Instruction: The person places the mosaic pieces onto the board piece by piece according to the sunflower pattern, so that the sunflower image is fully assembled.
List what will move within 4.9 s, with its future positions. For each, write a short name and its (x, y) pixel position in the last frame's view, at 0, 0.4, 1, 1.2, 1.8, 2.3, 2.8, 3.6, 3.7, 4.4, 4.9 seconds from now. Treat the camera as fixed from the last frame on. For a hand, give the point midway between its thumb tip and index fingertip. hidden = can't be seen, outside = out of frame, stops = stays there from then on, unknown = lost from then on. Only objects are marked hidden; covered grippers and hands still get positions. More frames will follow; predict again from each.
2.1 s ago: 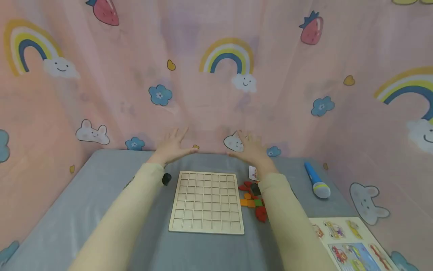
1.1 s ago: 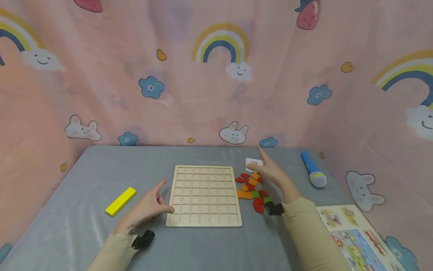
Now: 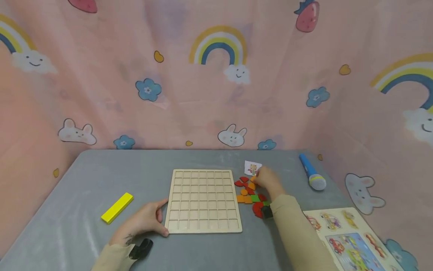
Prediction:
orange square tile: (254, 179) (234, 169) (203, 180) stops
red triangle tile: (260, 184) (260, 184) (260, 184) (260, 184) (259, 184) (258, 184) (218, 172) (194, 181) stops
right hand: (261, 180) (241, 170) (210, 177) (209, 178) (247, 173) (264, 184) (225, 172) (202, 179) (201, 179) (247, 177) (252, 186)

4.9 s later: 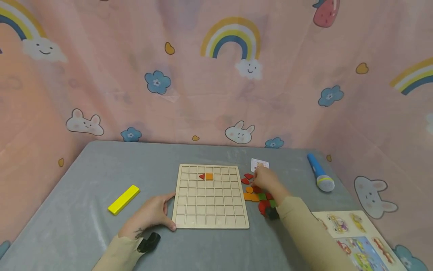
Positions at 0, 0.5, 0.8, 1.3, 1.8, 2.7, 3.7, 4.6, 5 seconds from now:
red triangle tile: (252, 183) (229, 176) (222, 174) (216, 176) stops
orange round tile: (249, 189) (249, 189) (249, 189) (249, 189) (249, 189) (222, 180) (210, 183) stops
orange square tile: (259, 184) (259, 184) (259, 184) (259, 184) (259, 184) (259, 184) (259, 184) (236, 172) (201, 184)
right hand: (259, 184) (235, 176) (229, 175) (223, 175) (243, 169) (230, 181) (256, 175) (243, 173) (207, 180)

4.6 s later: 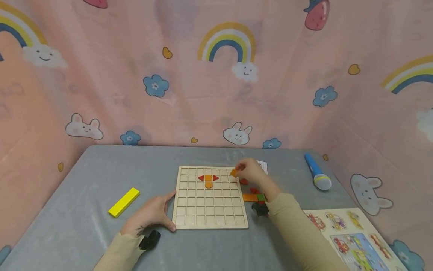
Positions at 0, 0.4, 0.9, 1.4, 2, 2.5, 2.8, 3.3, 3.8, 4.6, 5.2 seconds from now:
orange square tile: (234, 172) (200, 185) stops
orange square tile: (247, 197) (247, 197) (247, 197) (247, 197) (245, 194) (219, 181) stops
orange square tile: (254, 198) (254, 198) (254, 198) (254, 198) (254, 198) (254, 198) (254, 198) (254, 198) (254, 197) (210, 190) (209, 191)
right hand: (241, 173) (206, 181) (208, 178) (249, 181) (250, 193) (225, 179) (221, 181) (231, 172) (257, 197) (215, 188) (220, 180)

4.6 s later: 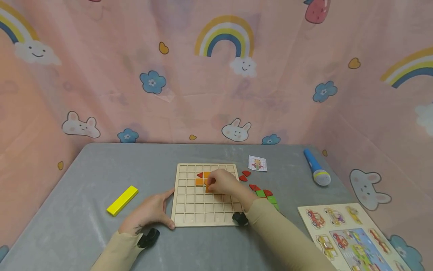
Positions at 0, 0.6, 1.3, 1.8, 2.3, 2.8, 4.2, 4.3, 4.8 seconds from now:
red triangle tile: (254, 187) (253, 187) (252, 187) (220, 186) (217, 189) stops
red triangle tile: hidden hidden hidden hidden hidden hidden (201, 180) (199, 184) (200, 189)
right hand: (214, 186) (220, 179) (256, 188) (227, 186) (223, 188) (241, 172) (206, 182) (206, 186) (205, 190)

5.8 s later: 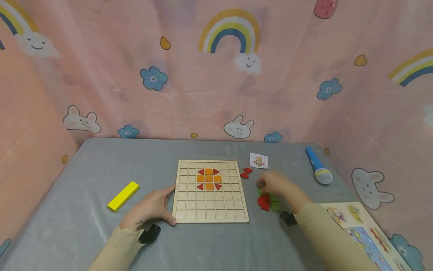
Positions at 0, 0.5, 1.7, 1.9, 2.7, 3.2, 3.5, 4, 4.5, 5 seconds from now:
green square tile: (261, 190) (240, 185) (209, 195) stops
green square tile: (274, 198) (274, 198) (274, 198) (274, 198) (274, 199) (216, 200) (210, 205) stops
green square tile: (275, 205) (275, 205) (275, 205) (275, 205) (275, 205) (275, 205) (275, 205) (275, 205) (276, 207) (227, 201)
right hand: (264, 187) (246, 185) (226, 178) (248, 176) (278, 198) (225, 198) (217, 203) (246, 188) (280, 209) (235, 200)

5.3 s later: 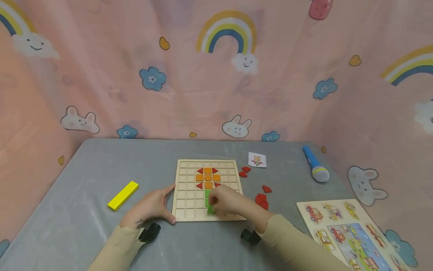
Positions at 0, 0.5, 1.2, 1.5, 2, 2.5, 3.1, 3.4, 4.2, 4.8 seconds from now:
red quarter-circle tile: (267, 189) (267, 189) (265, 188) (265, 187) (220, 190) (218, 195) stops
red quarter-circle tile: (246, 169) (246, 169) (246, 169) (246, 169) (246, 169) (246, 169) (244, 169) (244, 170) (230, 194) (227, 194)
right hand: (219, 207) (221, 204) (271, 191) (271, 189) (227, 188) (223, 193) (248, 168) (251, 172) (232, 189) (233, 183)

